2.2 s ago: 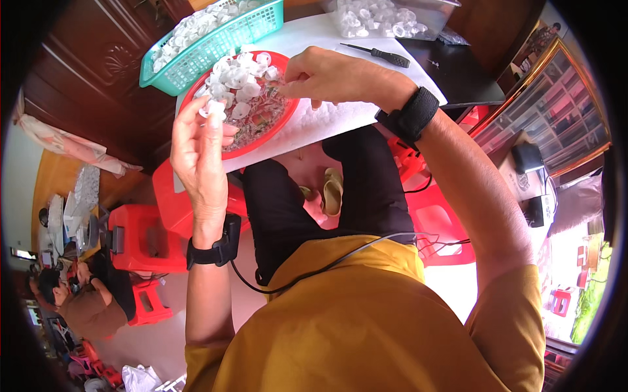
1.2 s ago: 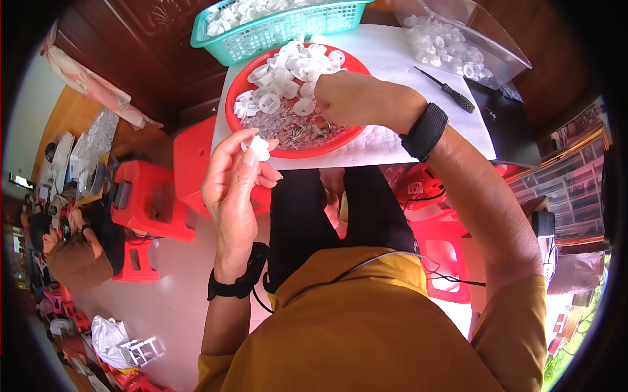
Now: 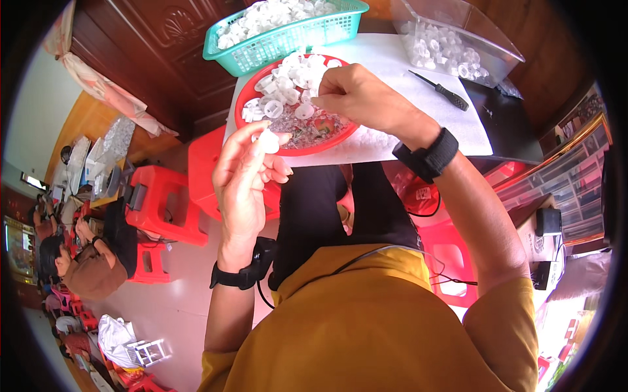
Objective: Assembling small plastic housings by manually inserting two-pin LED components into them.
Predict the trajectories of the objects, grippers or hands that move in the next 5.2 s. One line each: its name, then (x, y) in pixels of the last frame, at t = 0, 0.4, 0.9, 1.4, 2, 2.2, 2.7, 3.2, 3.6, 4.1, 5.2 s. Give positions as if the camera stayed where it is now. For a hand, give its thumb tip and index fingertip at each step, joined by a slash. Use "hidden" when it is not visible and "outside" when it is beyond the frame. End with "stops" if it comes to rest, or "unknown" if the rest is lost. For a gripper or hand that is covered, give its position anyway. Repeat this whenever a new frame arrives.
white plastic housing: (268, 142) (279, 134) (280, 143) (290, 155) (289, 150) (289, 144) (293, 137) (288, 138) (287, 140) (290, 140) (296, 140)
clear two-pin LED: hidden hidden (321, 143) (315, 160) (317, 152) (318, 142) (312, 137) (306, 140) (304, 141) (305, 139) (311, 138)
left hand: (252, 143)/(264, 123) (263, 133)/(279, 114) (257, 132)/(294, 123) (263, 141)/(301, 131) (266, 153)/(298, 120) (266, 145)/(295, 116) (280, 150)/(288, 114) (267, 160)/(285, 121) (269, 147)/(284, 117) (270, 145)/(289, 120) (278, 145)/(294, 120)
right hand: (321, 101)/(330, 102) (340, 125)/(339, 129) (344, 148)/(340, 152) (330, 159)/(324, 161) (330, 146)/(326, 162) (330, 134)/(327, 155) (324, 127)/(321, 150) (316, 139)/(316, 145) (313, 139)/(315, 145) (314, 137)/(315, 144) (320, 135)/(321, 144)

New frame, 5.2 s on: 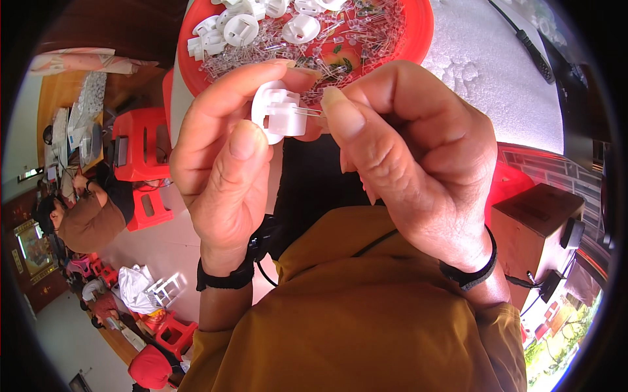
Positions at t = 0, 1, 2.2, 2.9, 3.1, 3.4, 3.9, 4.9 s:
white plastic housing: (278, 112) (288, 113) (284, 113) (298, 115) (280, 106) (286, 126) (296, 148) (309, 157)
clear two-pin LED: (314, 113) (327, 110) (321, 119) (322, 116) (308, 117) (306, 154) (303, 175) (324, 182)
left hand: (234, 141)/(271, 60) (254, 150)/(258, 65) (240, 139)/(272, 63) (264, 143)/(275, 62) (243, 139)/(258, 70) (245, 145)/(266, 107) (257, 155)/(275, 128) (283, 180)/(276, 120)
right hand: (337, 113)/(336, 120) (351, 101)/(344, 113) (346, 114)/(337, 130) (340, 110)/(331, 127) (326, 136)/(324, 129) (316, 172)/(328, 108) (310, 199)/(311, 123) (351, 182)/(339, 129)

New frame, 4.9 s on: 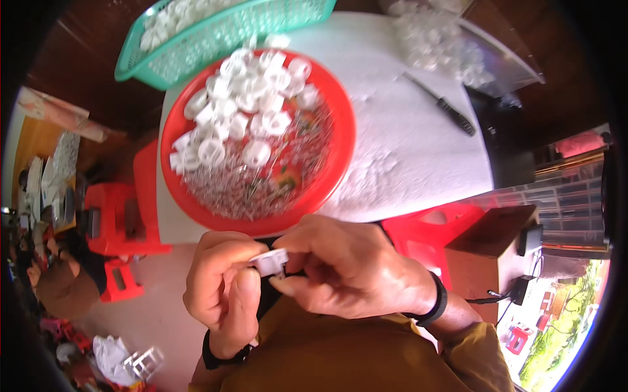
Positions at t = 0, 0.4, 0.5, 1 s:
left hand: (256, 277)/(246, 240) (255, 234)/(255, 204) (265, 229)/(267, 208) (277, 227)/(278, 213)
right hand: (297, 271)/(285, 243) (499, 9)/(489, 22) (483, 14)/(474, 20) (306, 91)/(313, 81)

